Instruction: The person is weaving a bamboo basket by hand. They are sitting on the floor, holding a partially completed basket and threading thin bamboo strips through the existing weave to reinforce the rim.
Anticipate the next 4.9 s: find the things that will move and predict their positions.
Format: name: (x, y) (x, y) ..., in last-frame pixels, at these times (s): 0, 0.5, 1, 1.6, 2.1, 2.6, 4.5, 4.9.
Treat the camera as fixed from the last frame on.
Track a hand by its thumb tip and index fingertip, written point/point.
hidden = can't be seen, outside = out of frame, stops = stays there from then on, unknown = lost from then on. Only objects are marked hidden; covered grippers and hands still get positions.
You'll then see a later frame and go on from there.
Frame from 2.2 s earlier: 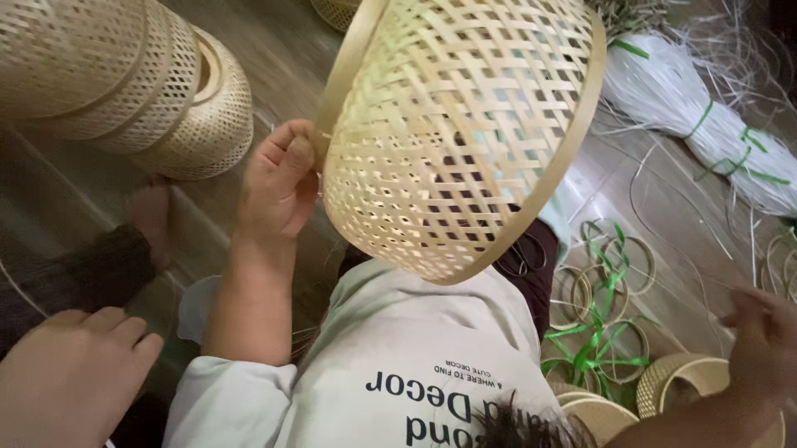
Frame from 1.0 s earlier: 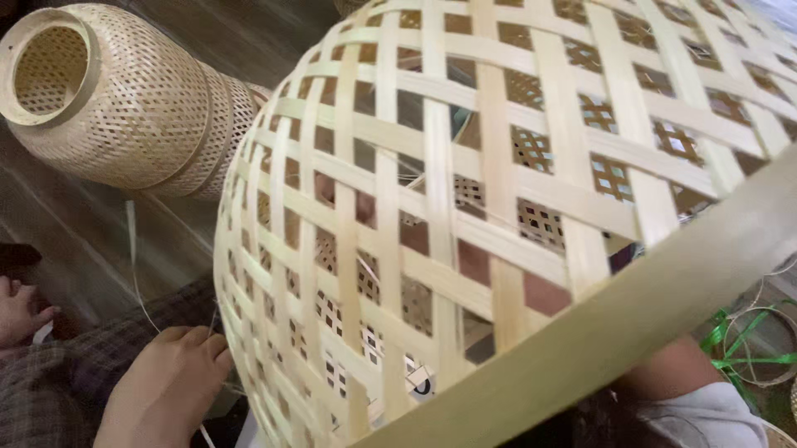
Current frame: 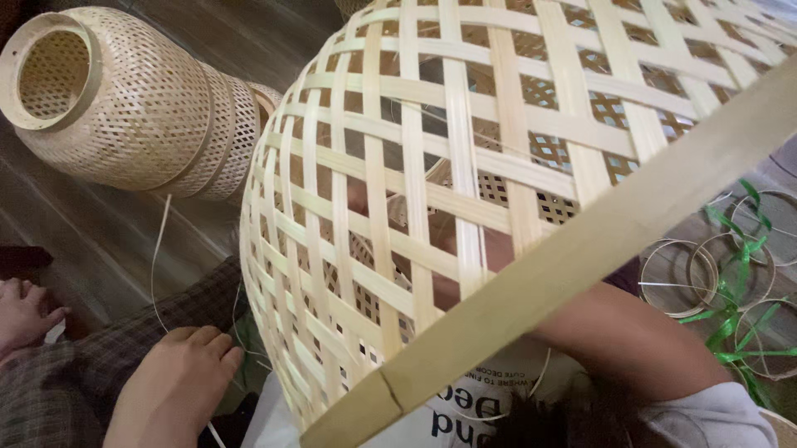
woven bamboo basket: (486, 193) (487, 194) (487, 193) (487, 165) (553, 194) (372, 144) (438, 133) (438, 136)
thin bamboo binding strip: (543, 371) (546, 376) (543, 376) (541, 367) (517, 380) hidden hidden (581, 132)
left hand: (215, 381)/(228, 359) (220, 378)/(236, 351) (220, 375)/(234, 354) (258, 337)/(261, 326) (364, 205)/(381, 200) (343, 181)/(348, 173) (466, 223)/(463, 220) (462, 226)/(461, 220)
right hand: (385, 271)/(377, 260) (384, 273)/(374, 261) (396, 273)/(386, 260) (406, 264)/(394, 251) (453, 194)/(437, 179) (561, 202)/(557, 198) unknown

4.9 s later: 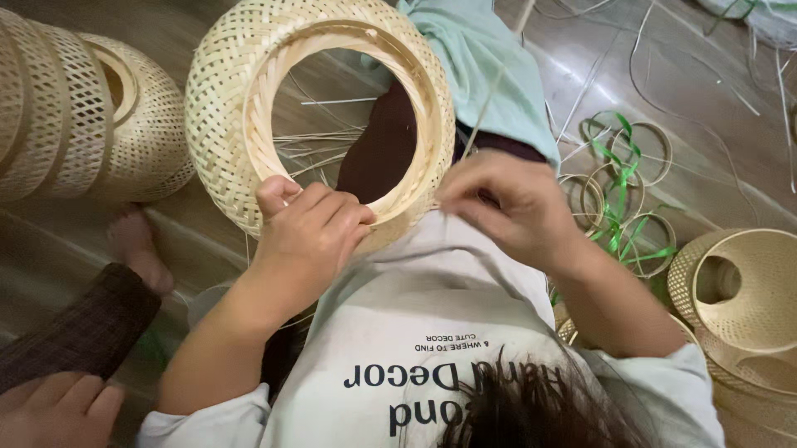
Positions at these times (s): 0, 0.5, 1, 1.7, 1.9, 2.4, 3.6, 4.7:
woven bamboo basket: (320, 124) (326, 122) (326, 130) (290, 135) (277, 146) (295, 159) (321, 121) (269, 151)
thin bamboo binding strip: (483, 112) (499, 121) (541, 172) (350, 199) (393, 209) (382, 240) (414, 221) (564, 139)
left hand: (368, 229)/(366, 224) (378, 236)/(372, 224) (378, 243)/(375, 229) (311, 199)/(311, 190) (285, 191)/(286, 182) (323, 204)/(323, 199) (387, 222)/(381, 209) (243, 146)/(254, 136)
right hand: (450, 215)/(454, 200) (440, 181)/(454, 157) (418, 186)/(425, 175) (375, 236)/(397, 235) (504, 275)/(519, 282) (409, 239)/(397, 231) (441, 240)/(416, 223) (685, 163)/(659, 155)

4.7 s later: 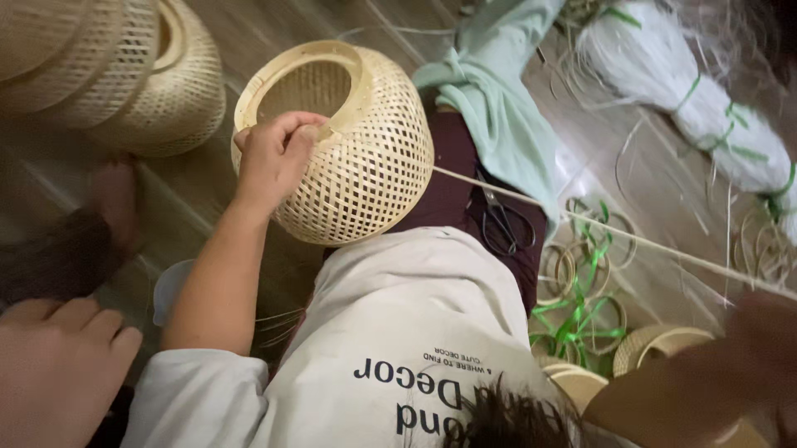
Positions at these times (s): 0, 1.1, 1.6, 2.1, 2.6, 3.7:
woven bamboo basket: (334, 143) (417, 190) (420, 188) (414, 193) stops
thin bamboo binding strip: (585, 220) (497, 280) (491, 299) (502, 302) (438, 319) (432, 305)
left hand: (316, 130)/(325, 126) (425, 222)/(418, 212) (428, 211)/(421, 211) (417, 205)/(419, 213) stops
right hand: (676, 267)/(659, 255) (459, 248)/(474, 241) (451, 246)/(458, 239) (452, 246)/(461, 237) (443, 248)/(433, 235) (434, 248)/(422, 231)

